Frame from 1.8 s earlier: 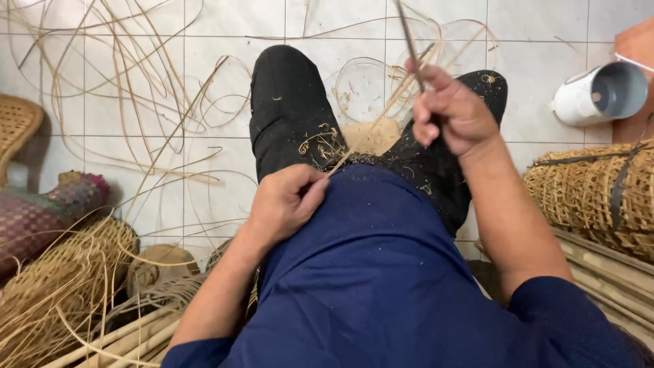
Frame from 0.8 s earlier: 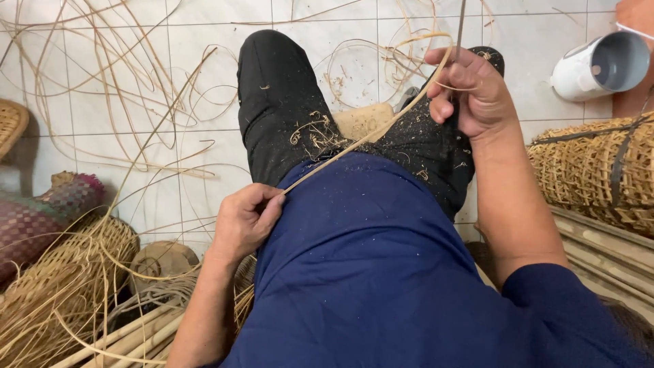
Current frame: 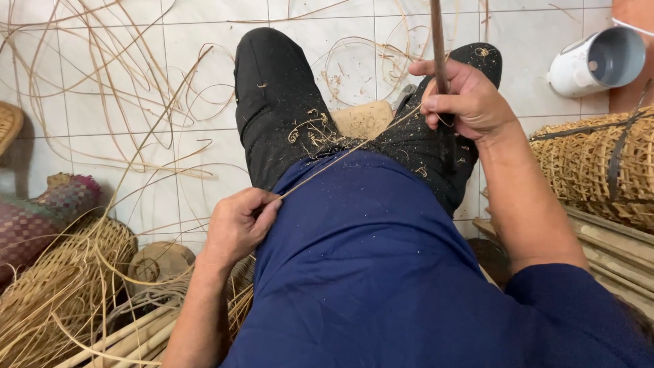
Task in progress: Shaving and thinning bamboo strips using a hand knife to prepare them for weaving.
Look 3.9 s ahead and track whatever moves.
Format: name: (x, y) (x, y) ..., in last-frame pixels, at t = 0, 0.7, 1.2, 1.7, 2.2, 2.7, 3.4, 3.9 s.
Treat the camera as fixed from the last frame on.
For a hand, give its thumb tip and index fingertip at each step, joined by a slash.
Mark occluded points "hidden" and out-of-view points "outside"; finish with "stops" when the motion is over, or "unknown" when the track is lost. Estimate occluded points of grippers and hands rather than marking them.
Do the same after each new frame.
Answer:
black-handled knife: (442, 82) (605, 46) (374, 134) (445, 67) (367, 132) (386, 96) (370, 121) (366, 124)
long thin bamboo strip: (363, 144) (292, 146) (335, 120) (365, 102) (361, 108) (362, 99) (357, 100) (357, 100)
left hand: (274, 205)/(274, 207) (246, 196)/(247, 200) (327, 131)/(329, 136) (329, 134)/(329, 135) (343, 128)/(348, 129) (332, 131)/(333, 134) (335, 129)/(343, 128) (334, 131)/(343, 124)
right hand: (428, 106)/(413, 69) (629, 4)/(620, 1) (383, 135)/(356, 99) (438, 60)/(426, 28) (370, 137)/(347, 105) (385, 106)/(373, 83) (369, 130)/(351, 101) (365, 131)/(349, 94)

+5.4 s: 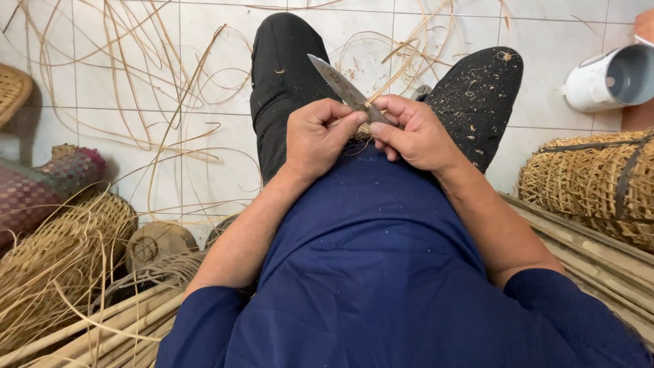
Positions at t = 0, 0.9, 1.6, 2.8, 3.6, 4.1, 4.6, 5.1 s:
black-handled knife: (374, 116) (408, 91) (471, 72) (404, 92) (378, 118) (388, 122) (507, 53) (401, 88)
long thin bamboo strip: (372, 99) (372, 113) (372, 84) (371, 103) (367, 103) (356, 93) (383, 102) (373, 94)
left hand: (360, 117)/(354, 117) (357, 128)/(361, 125) (342, 116)/(349, 104) (341, 141)/(341, 147) (346, 132)/(343, 140) (334, 122)/(332, 131) (321, 148)/(318, 158) (345, 127)/(346, 130)
right hand: (372, 128)/(363, 114) (382, 103)/(388, 100) (476, 76)/(455, 50) (406, 101)/(392, 74) (387, 125)/(367, 94) (395, 138)/(367, 99) (512, 23)/outside (399, 102)/(388, 72)

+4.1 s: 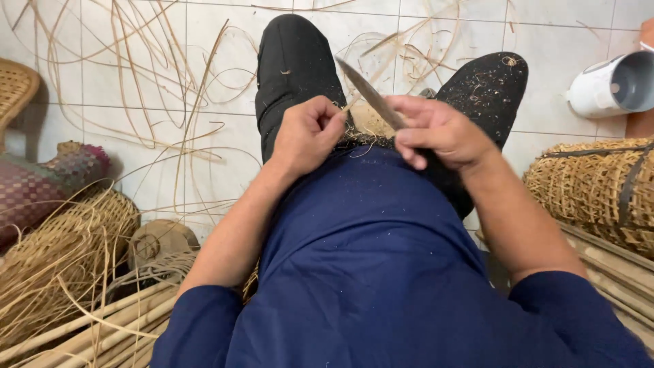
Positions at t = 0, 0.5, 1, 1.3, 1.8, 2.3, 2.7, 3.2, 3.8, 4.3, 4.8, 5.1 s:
black-handled knife: (394, 121) (515, 56) (408, 88) (375, 129) (403, 100) (496, 46) (411, 108) (426, 80) (399, 105) (526, 60) (430, 77) (383, 123)
long thin bamboo strip: (363, 91) (389, 101) (380, 93) (369, 101) (367, 97) (379, 114) (368, 86) (381, 91) (373, 100) (348, 103) (386, 92) (375, 104)
left hand: (340, 120)/(338, 129) (326, 145)/(322, 154) (350, 125)/(352, 128) (352, 124)/(354, 128) (334, 140)/(333, 148) (325, 165)/(324, 173) (335, 129)/(335, 135) (340, 129)/(340, 137) (339, 142)/(336, 152) (307, 159)/(308, 167) (344, 130)/(348, 134) (349, 129)/(352, 134)
right hand: (401, 137)/(374, 97) (520, 26)/outside (405, 102)/(396, 72) (386, 128)/(368, 103) (414, 114)/(387, 86) (485, 52)/(475, 23) (413, 122)/(388, 88) (419, 90)/(409, 57) (408, 115)/(382, 79) (527, 28)/(523, 20) (423, 89)/(407, 58) (387, 129)/(376, 101)

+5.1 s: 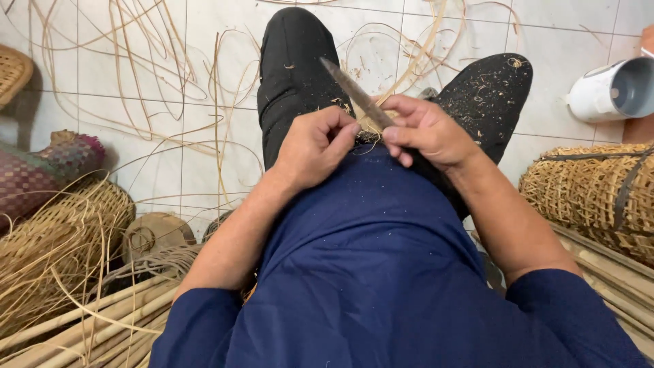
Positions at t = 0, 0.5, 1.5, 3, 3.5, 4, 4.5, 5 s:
black-handled knife: (386, 124) (386, 127) (394, 116) (374, 132) (377, 104) (410, 106) (399, 102) (381, 121)
long thin bamboo strip: (378, 104) (367, 122) (387, 99) (374, 111) (363, 113) (362, 112) (361, 126) (352, 143)
left hand: (352, 129)/(354, 134) (340, 146)/(338, 151) (356, 125)/(359, 129) (342, 147)/(343, 158) (330, 163)/(334, 171) (323, 162)/(327, 170) (326, 165)/(332, 169) (329, 164)/(334, 167)
right hand: (390, 129)/(379, 102) (396, 133)/(373, 101) (397, 123)/(380, 92) (382, 143)/(360, 107) (388, 118)/(375, 86) (390, 124)/(394, 84) (376, 118)/(378, 108) (360, 134)/(362, 129)

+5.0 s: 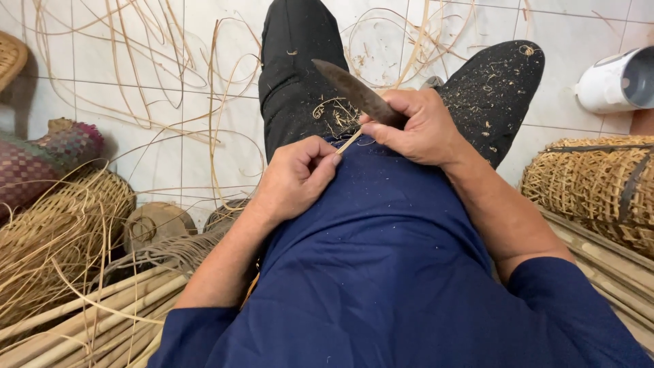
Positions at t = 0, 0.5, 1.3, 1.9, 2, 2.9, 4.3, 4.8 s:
black-handled knife: (386, 113) (463, 55) (450, 65) (412, 63) (412, 63) hidden (398, 103) (516, 25)
long thin bamboo strip: (356, 136) (358, 108) (360, 109) (360, 107) (359, 107) (270, 77) (388, 86) (379, 59)
left hand: (333, 158)/(337, 161) (316, 163)/(318, 170) (299, 173)/(300, 180) (310, 169)/(311, 176) (308, 167)/(310, 174) (241, 141)/(244, 146) (350, 128)/(350, 132) (309, 139)/(313, 144)
right hand: (364, 126)/(366, 122) (442, 62)/(443, 59) (434, 42)/(435, 44) (388, 69)/(383, 64) (389, 72)/(390, 74) unknown

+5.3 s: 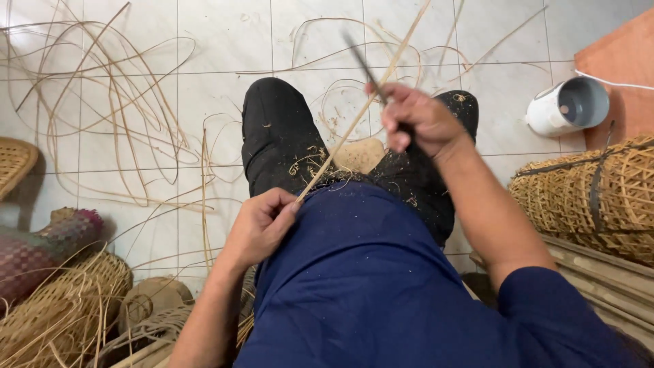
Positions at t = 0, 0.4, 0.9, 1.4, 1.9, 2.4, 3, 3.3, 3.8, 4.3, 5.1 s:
black-handled knife: (386, 103) (467, 70) (389, 96) (389, 90) (395, 96) (458, 91) (358, 127) (358, 129) (337, 166) (347, 154) (343, 148)
long thin bamboo strip: (347, 134) (316, 152) (342, 159) (338, 158) (333, 162) (283, 152) (329, 133) (328, 140) (330, 146) (326, 149) (324, 143)
left hand: (294, 207)/(298, 212) (272, 211)/(275, 217) (285, 223)/(288, 228) (276, 228)/(279, 233) (261, 234)/(263, 237) (256, 200)/(257, 206) (303, 166)/(308, 167) (306, 178)/(311, 179) (307, 182)/(309, 186) (300, 186)/(305, 187) (305, 173)/(310, 173)
right hand: (389, 107)/(373, 88) (473, 33)/(462, 34) (380, 91)/(367, 86) (377, 94)/(375, 98) (389, 100)/(391, 104) (458, 65)/(437, 58) (356, 133)/(339, 118) (362, 134)/(346, 108) (341, 171)/(323, 160) (356, 157)/(333, 135) (349, 155)/(331, 133)

